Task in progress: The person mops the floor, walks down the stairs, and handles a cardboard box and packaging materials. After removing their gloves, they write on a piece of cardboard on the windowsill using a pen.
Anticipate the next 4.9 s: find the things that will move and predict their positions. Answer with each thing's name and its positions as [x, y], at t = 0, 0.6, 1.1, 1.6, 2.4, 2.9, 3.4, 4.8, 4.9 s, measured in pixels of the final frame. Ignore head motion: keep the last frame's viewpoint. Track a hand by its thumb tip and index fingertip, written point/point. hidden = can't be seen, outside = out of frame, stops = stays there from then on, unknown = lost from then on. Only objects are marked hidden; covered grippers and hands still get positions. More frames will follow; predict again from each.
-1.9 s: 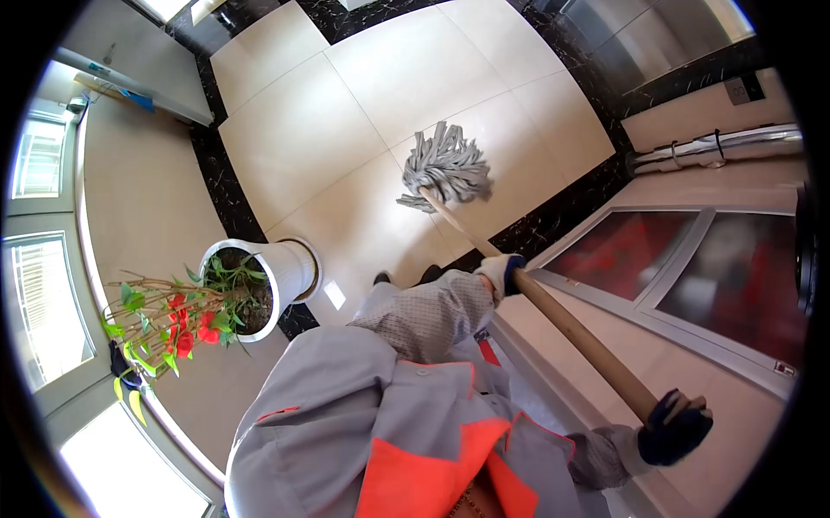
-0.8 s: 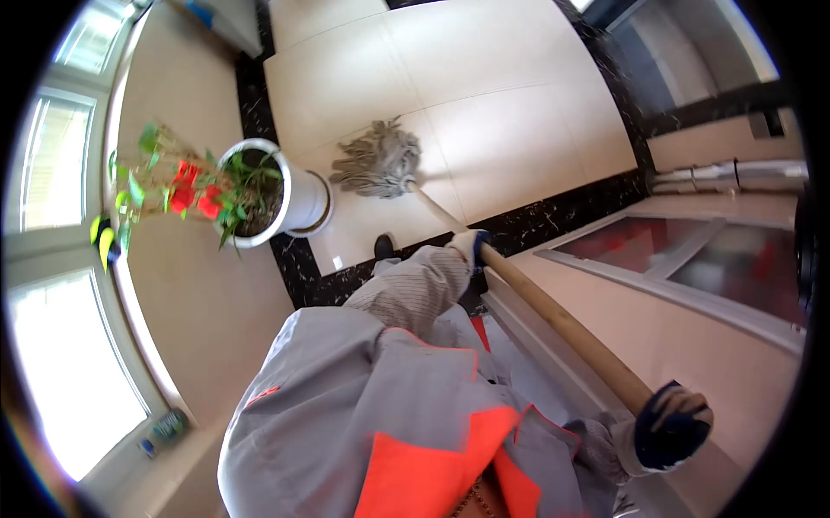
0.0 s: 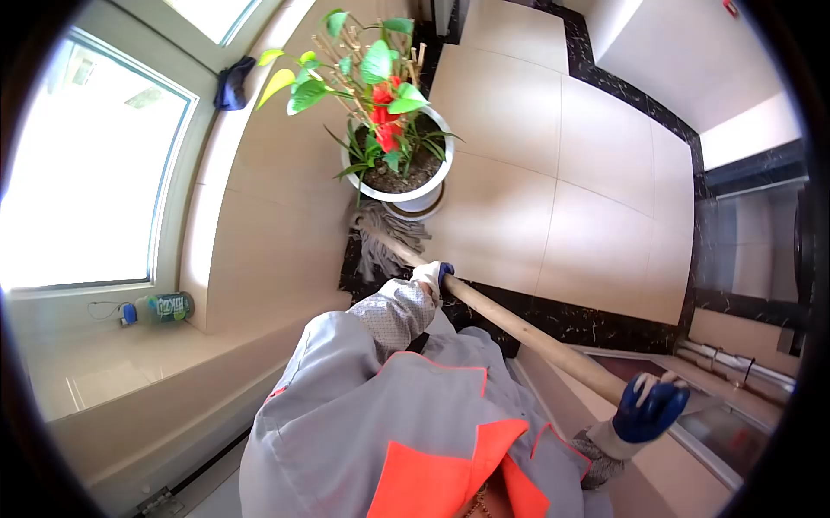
string mop with wooden handle: [434, 272] [409, 294] [375, 259] [364, 260] [354, 306] [378, 290] [436, 293] [445, 414] [464, 434]
dark blue cloth: [233, 84] [233, 84] [233, 84] [227, 121] [123, 304] [109, 333] [237, 341] [429, 389] [445, 408]
plastic bottle with blue cap: [161, 308] [161, 308] [161, 308] [161, 308] [161, 308] [161, 308] [316, 272] hidden hidden
left hand: [447, 277]/[448, 275] [354, 219]/[345, 217] [250, 84]/[222, 75] [228, 136]/[202, 128] [96, 320]/[101, 306] [115, 308]/[92, 290] [247, 327]/[250, 306] [432, 370]/[452, 375] [455, 391]/[470, 392]
right hand: [679, 392]/[659, 400] [660, 320]/[618, 342] [643, 295]/[599, 322] [634, 261]/[593, 278] [630, 252]/[586, 261] [644, 262]/[587, 273] [637, 287]/[594, 277] outside outside

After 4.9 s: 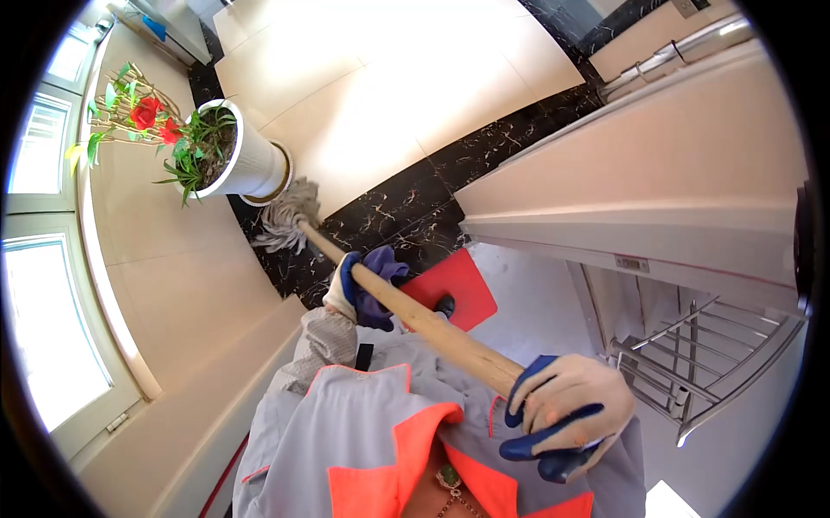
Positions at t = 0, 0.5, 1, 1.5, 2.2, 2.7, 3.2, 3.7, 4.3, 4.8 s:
string mop with wooden handle: [357, 271] [494, 238] [471, 284] [408, 342] [556, 331] [500, 392] [436, 457] [514, 452] [583, 415] [601, 430]
dark blue cloth: [377, 285] [493, 249] [490, 308] [409, 341] [531, 323] [500, 372] [446, 431] [487, 435] [558, 402] [525, 403]
plastic bottle with blue cap: hidden [476, 197] [415, 239] [358, 278] [536, 291] [437, 311] [467, 373] [512, 356] [559, 335] [505, 350]
left hand: [362, 258]/[388, 250] [486, 212]/[500, 216] [483, 262]/[495, 266] [387, 308]/[408, 303] [535, 285]/[542, 291] [511, 336]/[517, 339] [439, 400]/[457, 401] [486, 406]/[497, 404] [571, 372]/[569, 371] [528, 372]/[538, 379]
right hand: [548, 477]/[529, 447] [566, 480]/[574, 448] [690, 440]/[688, 423] [624, 398]/[598, 382] [637, 475]/[625, 472] outside outside [624, 509]/[614, 506] [640, 514]/[636, 506] [602, 433]/[605, 421]

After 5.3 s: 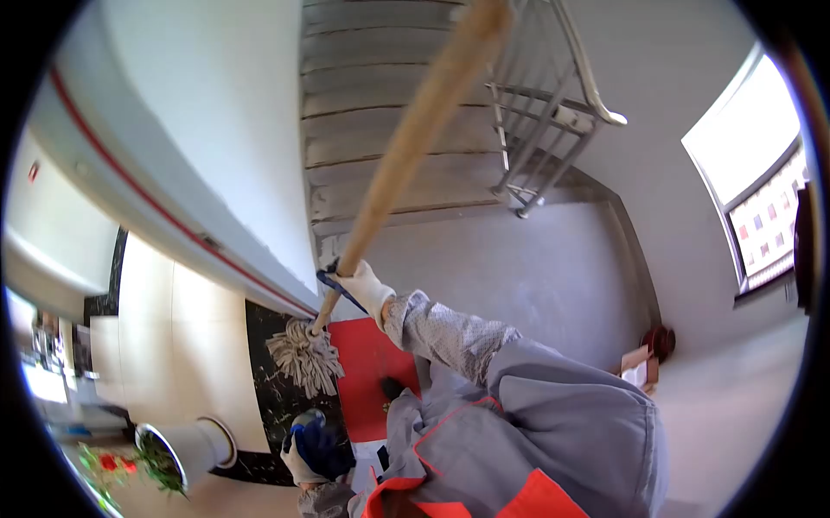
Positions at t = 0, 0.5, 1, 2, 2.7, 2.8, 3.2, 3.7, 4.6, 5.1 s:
string mop with wooden handle: [348, 263] [533, 208] [695, 274] [733, 243] [719, 194] [716, 190] [681, 186] [661, 177] [653, 164] [653, 164]
dark blue cloth: [327, 449] [353, 416] [462, 297] [570, 183] [618, 173] [618, 171] [620, 167] [624, 178] [638, 168] [649, 184]
plastic bottle with blue cap: [310, 422] [364, 373] [491, 283] hidden [622, 180] [621, 176] [620, 166] [627, 189] [643, 175] [652, 200]
brown-framed window sash: hidden hidden hidden [769, 282] [769, 282] [769, 282] [769, 282] [769, 282] [769, 282] [750, 294]
left hand: [329, 440]/[323, 434] [350, 394]/[343, 392] [466, 271]/[456, 271] [575, 187]/[568, 181] [621, 176]/[615, 171] [621, 174]/[615, 169] [622, 168]/[618, 165] [623, 170]/[616, 170] [641, 167]/[637, 167] [652, 181]/[649, 180]
right hand: [323, 276]/[331, 273] [634, 152]/[624, 161] [758, 230]/[750, 232] [752, 212]/[751, 214] [732, 164]/[731, 164] [728, 159]/[727, 160] [690, 161]/[689, 164] [674, 158]/[673, 165] [724, 301]/[722, 309] [770, 304]/[767, 313]

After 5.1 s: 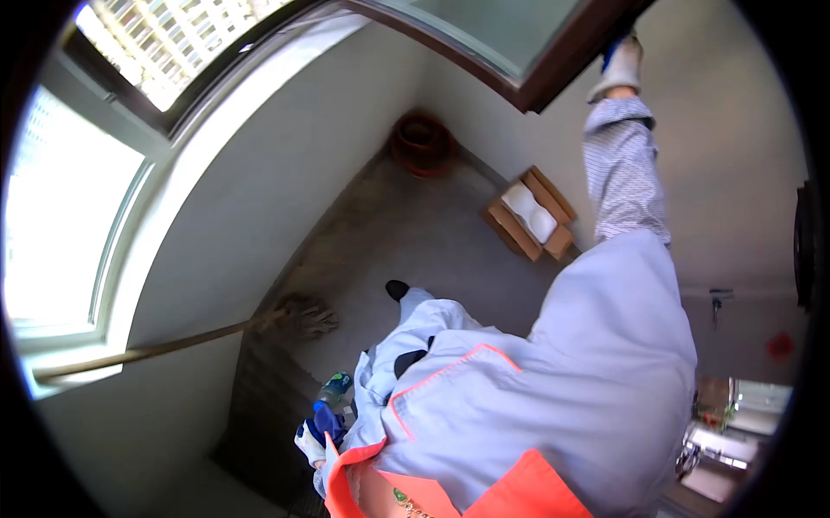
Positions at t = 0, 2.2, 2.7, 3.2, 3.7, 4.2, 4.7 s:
dark blue cloth: [327, 425] hidden hidden hidden [333, 411] [394, 445] [422, 446]
plastic bottle with blue cap: [333, 391] hidden hidden hidden [309, 398] [366, 449] [408, 455]
brown-framed window sash: [506, 32] hidden hidden hidden [181, 2] [181, 2] hidden

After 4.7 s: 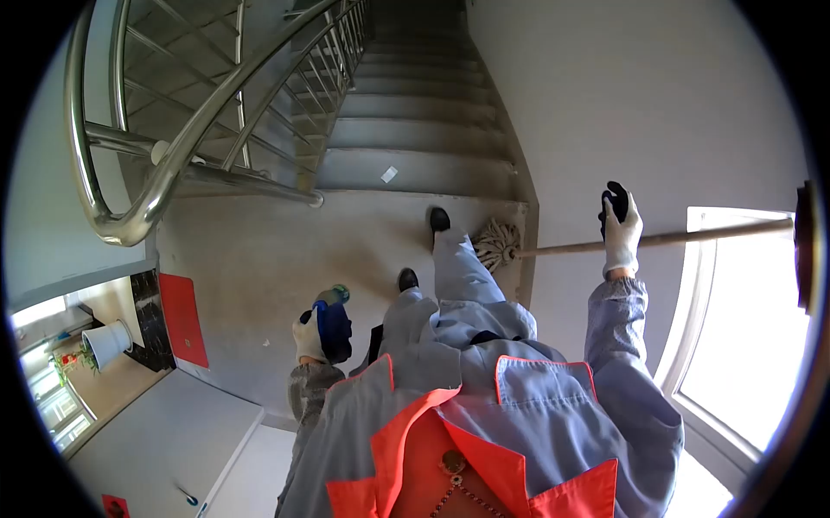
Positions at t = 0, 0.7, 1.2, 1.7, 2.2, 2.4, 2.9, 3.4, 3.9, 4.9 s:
dark blue cloth: [333, 329] [314, 228] [350, 179] [374, 167] [389, 184] [391, 184] [370, 175] [366, 239] [361, 388] [418, 442]
plastic bottle with blue cap: [333, 298] [307, 195] [330, 162] [356, 158] [369, 179] [367, 178] [347, 170] [328, 231] [333, 420] [407, 450]
white paper slip: [389, 175] [389, 175] [389, 175] [389, 175] [389, 175] [380, 175] [356, 156] [347, 241] [339, 385] [319, 479]
left hand: [329, 314]/[325, 313] [323, 224]/[314, 210] [350, 174]/[340, 175] [367, 165]/[372, 170] [388, 188]/[378, 191] [390, 187]/[380, 191] [368, 168]/[360, 173] [344, 249]/[343, 245] [344, 400]/[339, 396] [419, 450]/[419, 447]
right hand: [606, 197]/[608, 185] [413, 114]/[421, 106] [391, 131]/[398, 128] [400, 157]/[402, 156] [388, 176]/[388, 174] [385, 175]/[384, 172] [372, 144]/[362, 145] [348, 210]/[341, 218] [323, 374]/[322, 396] [310, 485]/[312, 483]

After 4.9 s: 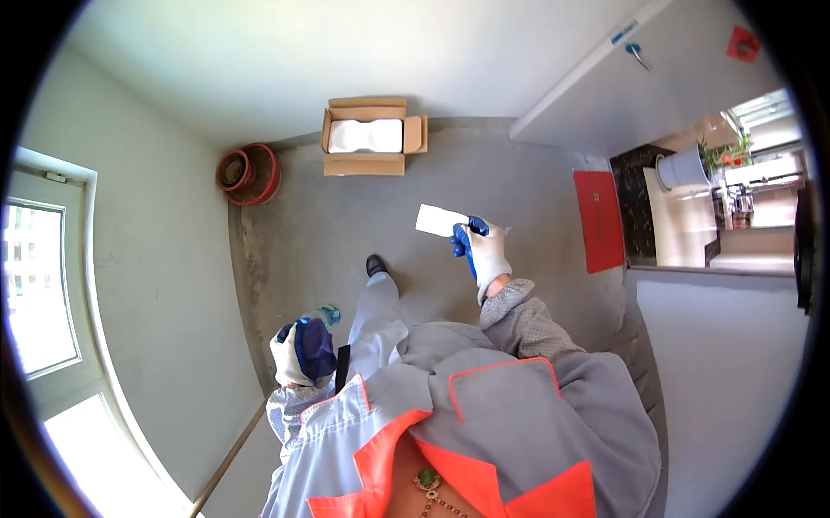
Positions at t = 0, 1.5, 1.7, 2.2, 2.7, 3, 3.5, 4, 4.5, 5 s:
dark blue cloth: [315, 348] [342, 222] [342, 220] [340, 196] [350, 180] [357, 176] [355, 176] [346, 199] [343, 207] [351, 207]
plastic bottle with blue cap: [323, 316] [330, 199] [329, 198] [330, 177] [341, 159] [347, 157] [345, 158] [334, 177] [327, 188] [332, 190]
left hand: [309, 330]/[309, 327] [332, 217]/[330, 223] [332, 215]/[331, 221] [333, 189]/[331, 197] [344, 171]/[340, 180] [353, 165]/[347, 177] [349, 165]/[348, 176] [336, 189]/[337, 195] [334, 198]/[335, 204] [343, 198]/[340, 205]
right hand: [458, 224]/[454, 221] [367, 112]/[366, 105] [367, 114]/[368, 102] [398, 123]/[398, 119] [413, 130]/[416, 128] [383, 146]/[388, 136] [396, 156]/[400, 155] [373, 145]/[377, 138] [380, 151]/[382, 146] [395, 161]/[393, 153]

